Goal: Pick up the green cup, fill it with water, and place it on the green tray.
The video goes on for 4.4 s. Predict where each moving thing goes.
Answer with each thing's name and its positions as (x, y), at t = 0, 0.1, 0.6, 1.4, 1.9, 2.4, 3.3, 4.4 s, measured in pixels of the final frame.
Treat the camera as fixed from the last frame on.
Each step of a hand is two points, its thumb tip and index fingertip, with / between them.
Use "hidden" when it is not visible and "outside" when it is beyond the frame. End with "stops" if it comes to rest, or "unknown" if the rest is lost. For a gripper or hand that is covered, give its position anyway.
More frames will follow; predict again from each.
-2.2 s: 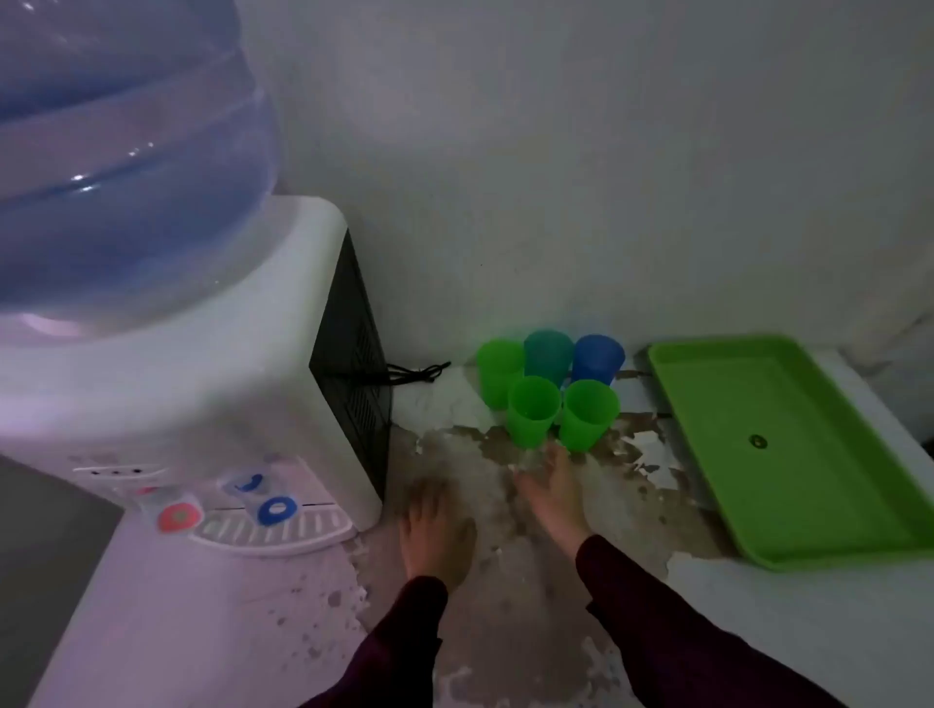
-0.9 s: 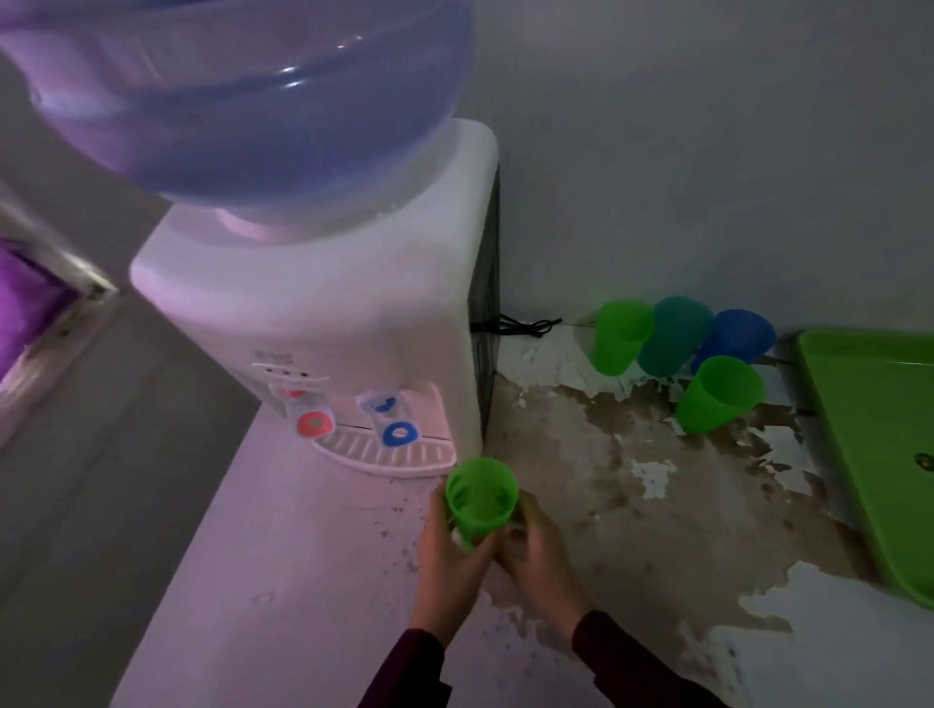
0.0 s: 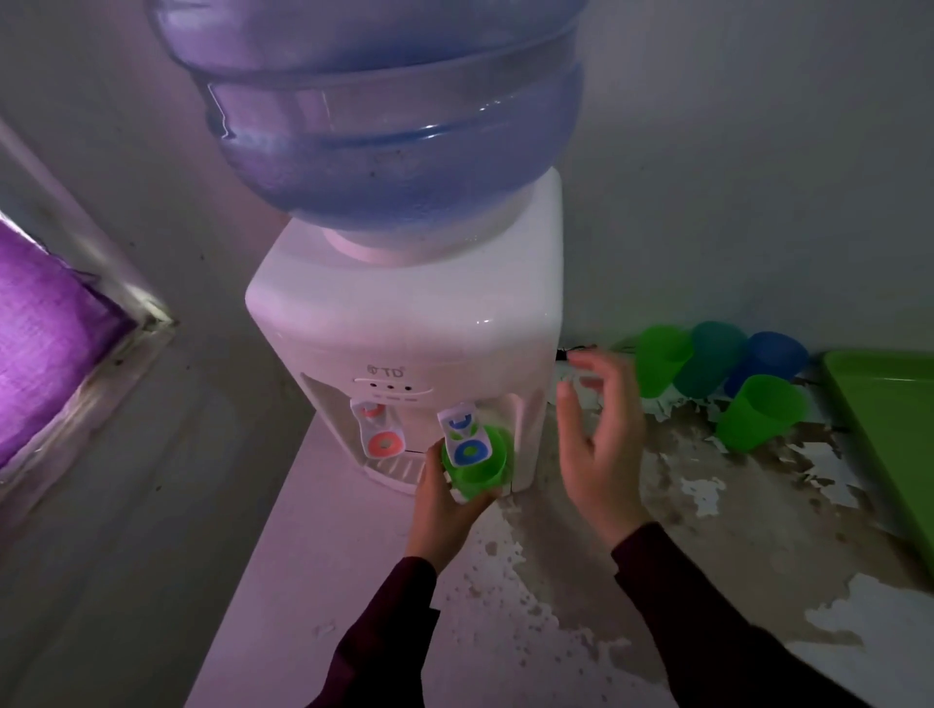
left hand: (504, 486)/(465, 435) (497, 475)/(449, 427) (458, 444)/(452, 452) (440, 451)/(452, 465) (441, 453)/(456, 469) stops
right hand: (565, 381)/(564, 358) (546, 326)/(541, 305) (517, 309)/(503, 277) stops

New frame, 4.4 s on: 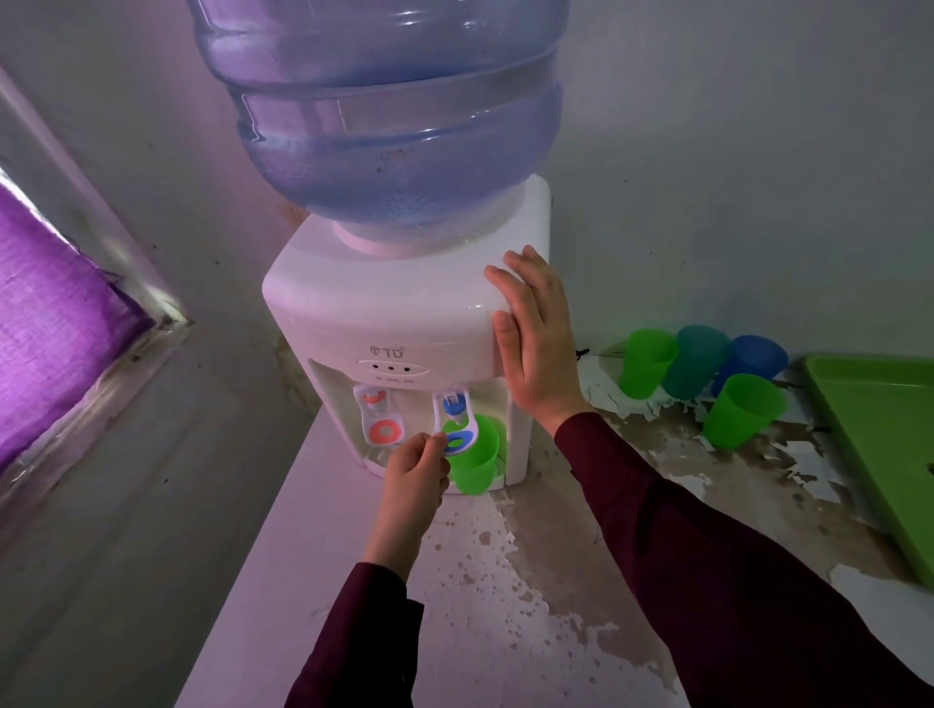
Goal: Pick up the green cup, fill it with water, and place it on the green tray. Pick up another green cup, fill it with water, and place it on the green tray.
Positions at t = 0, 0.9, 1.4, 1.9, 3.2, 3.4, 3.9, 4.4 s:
green plastic cup: (474, 455) (474, 455) (475, 455) (578, 501) (894, 407) (896, 411) (885, 413) (885, 413)
green plastic cup: (743, 410) (743, 410) (743, 410) (743, 410) (743, 410) (743, 410) (743, 410) (756, 457)
left hand: (440, 435)/(455, 451) (447, 432)/(448, 445) (496, 477)/(461, 440) (600, 537)/(563, 486) (927, 429)/(878, 396) (924, 433)/(884, 404) (784, 434)/(716, 414) (801, 478)/(744, 441)
right hand: (506, 296)/(493, 269) (505, 298)/(494, 271) (513, 327)/(512, 278) (563, 562)/(591, 486) (891, 434)/(898, 412) (882, 437)/(893, 417) (862, 481)/(877, 459) (860, 526)/(880, 479)

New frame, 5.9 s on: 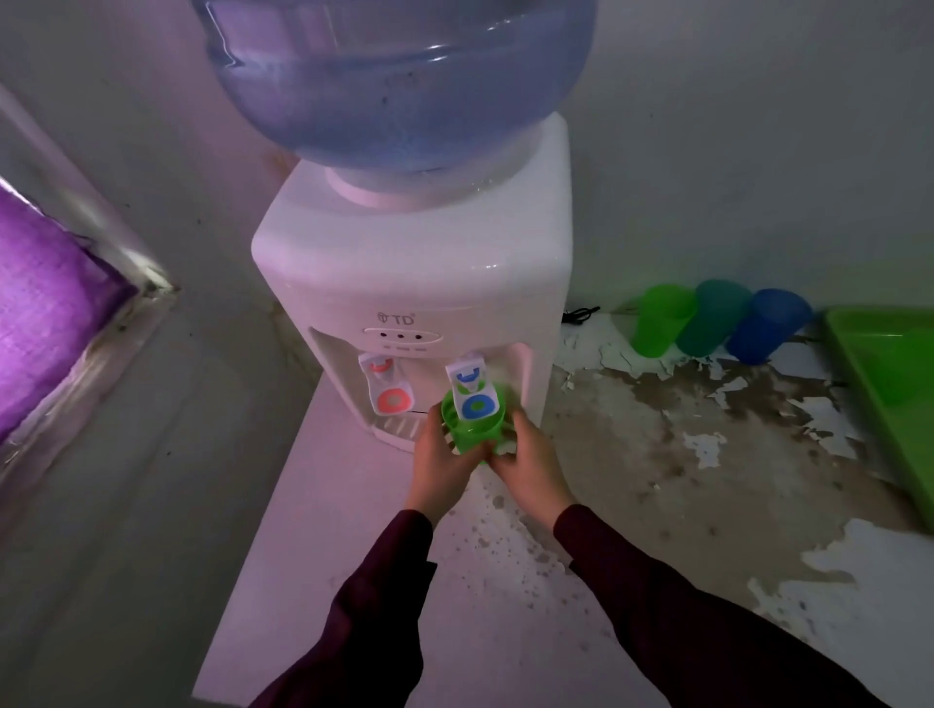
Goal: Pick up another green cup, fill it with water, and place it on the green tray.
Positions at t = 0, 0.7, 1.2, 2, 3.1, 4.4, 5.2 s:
left hand: (494, 442)/(464, 401) (467, 404)/(448, 393) (458, 406)/(454, 430) (445, 408)/(462, 418) (446, 411)/(461, 422) (448, 412)/(461, 425) (460, 420)/(456, 443)
right hand: (480, 446)/(490, 405) (526, 241)/(513, 218) (526, 244)/(515, 219) stops

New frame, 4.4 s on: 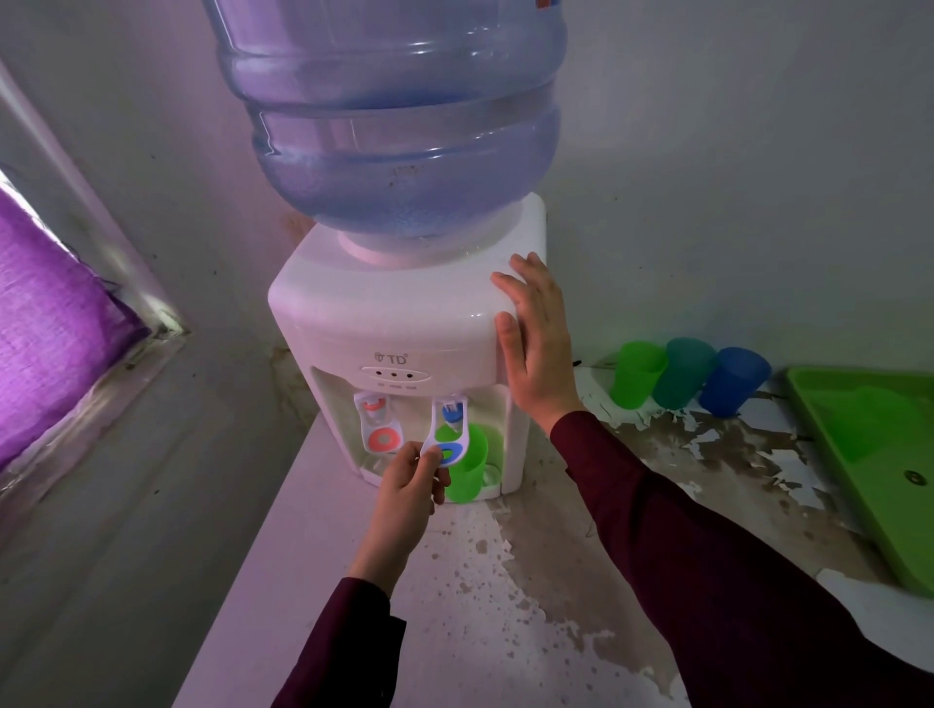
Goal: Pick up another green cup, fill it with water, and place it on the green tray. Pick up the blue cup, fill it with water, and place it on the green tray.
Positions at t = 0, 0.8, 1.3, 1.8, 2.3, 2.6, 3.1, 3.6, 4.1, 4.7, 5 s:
green plastic cup: (464, 464) (464, 464) (468, 455) (486, 497) (713, 508) (893, 491) outside (908, 439) stops
blue plastic cup: (734, 381) (734, 381) (734, 381) (734, 381) (734, 381) (734, 381) (734, 381) (734, 381) (734, 381) (761, 385) (774, 471)
left hand: (435, 447)/(447, 461) (445, 457)/(441, 480) (496, 469)/(446, 424) (516, 507)/(480, 474) (759, 549)/(713, 478) outside/(906, 461) outside/(910, 513) outside/(907, 527) (785, 418)/(769, 390) (775, 403)/(749, 349) (811, 490)/(749, 428)
right hand: (506, 300)/(496, 279) (507, 301)/(497, 280) (507, 301)/(497, 280) (525, 478)/(533, 416) (691, 536)/(727, 498) (879, 516)/(912, 485) (933, 465)/outside (910, 458)/outside (832, 501)/(840, 472) (831, 513)/(828, 484) (788, 520)/(800, 469)

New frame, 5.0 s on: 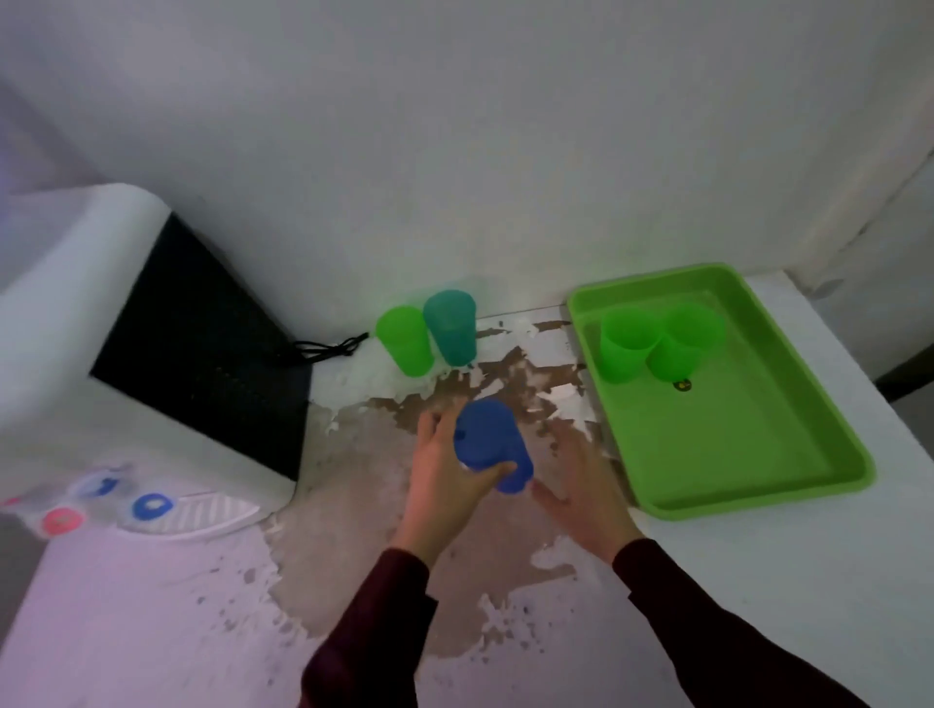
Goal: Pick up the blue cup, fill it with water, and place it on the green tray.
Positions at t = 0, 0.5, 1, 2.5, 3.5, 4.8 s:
blue plastic cup: (492, 442) (226, 573) (171, 515) (156, 528) stops
left hand: (514, 461)/(468, 400) (235, 576)/(198, 547) (182, 528)/(155, 488) (110, 518)/(125, 534) (67, 529)/(99, 537) (69, 525)/(96, 538)
right hand: (526, 480)/(539, 422) (210, 609)/(224, 548) (171, 537)/(173, 494) outside stops

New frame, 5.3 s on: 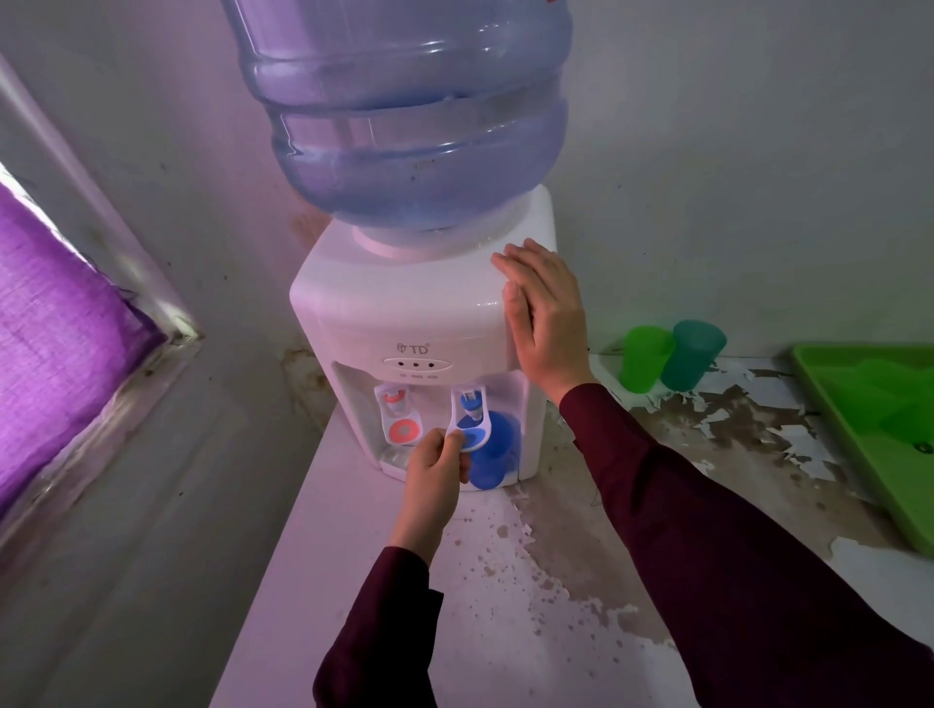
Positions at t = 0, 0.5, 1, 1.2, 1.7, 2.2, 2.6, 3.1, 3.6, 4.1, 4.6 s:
blue plastic cup: (493, 451) (493, 451) (493, 451) (493, 451) (493, 451) (493, 451) (484, 451) (539, 492) (829, 484) outside outside
left hand: (452, 427)/(467, 444) (453, 428)/(467, 445) (452, 428)/(467, 446) (452, 427)/(468, 443) (463, 434)/(462, 457) (483, 430)/(454, 424) (505, 467)/(468, 433) (558, 513)/(523, 472) (842, 524)/(825, 463) outside/(903, 473) outside/(894, 489)
right hand: (518, 277)/(504, 257) (518, 278)/(504, 258) (518, 277)/(504, 258) (519, 277)/(505, 258) (517, 278)/(503, 257) (516, 278)/(502, 259) (516, 299)/(511, 267) (577, 502)/(564, 448) (801, 519)/(845, 472) outside outside

